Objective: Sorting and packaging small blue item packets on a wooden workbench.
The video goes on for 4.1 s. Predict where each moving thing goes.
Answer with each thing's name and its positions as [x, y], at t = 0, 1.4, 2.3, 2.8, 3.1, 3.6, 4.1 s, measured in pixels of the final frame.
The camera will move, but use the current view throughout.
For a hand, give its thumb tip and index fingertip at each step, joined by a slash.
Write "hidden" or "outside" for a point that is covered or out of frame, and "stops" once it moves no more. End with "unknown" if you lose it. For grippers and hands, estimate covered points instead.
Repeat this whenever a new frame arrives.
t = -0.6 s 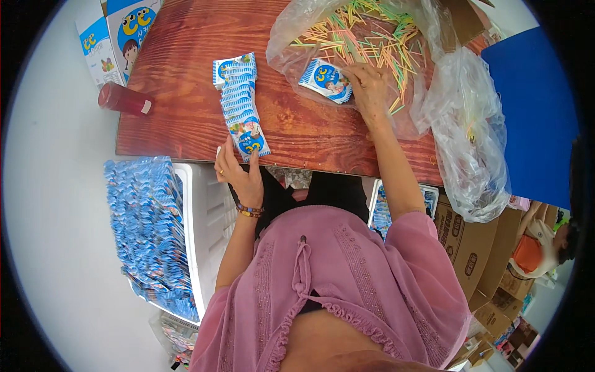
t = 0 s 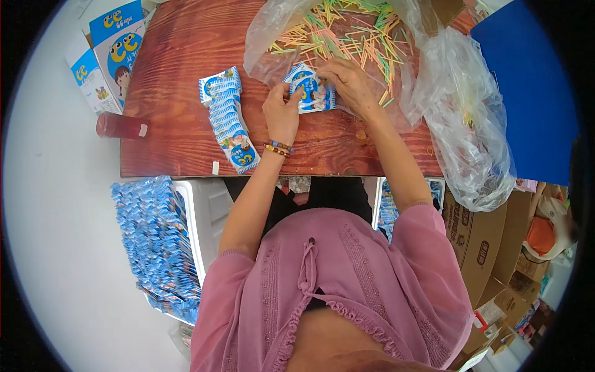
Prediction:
blue and white candy packet: [312, 93] [292, 115] [307, 139] stops
blue and white candy packet: [316, 99] [306, 111] stops
left hand: [301, 92]/[293, 91] [277, 110]/[285, 112] [292, 136]/[293, 137] stops
right hand: [325, 75]/[323, 73] [328, 103]/[321, 102] [320, 47]/[331, 46] [309, 44]/[326, 37] [303, 50]/[321, 39] [308, 53]/[317, 40] [319, 45]/[325, 46]

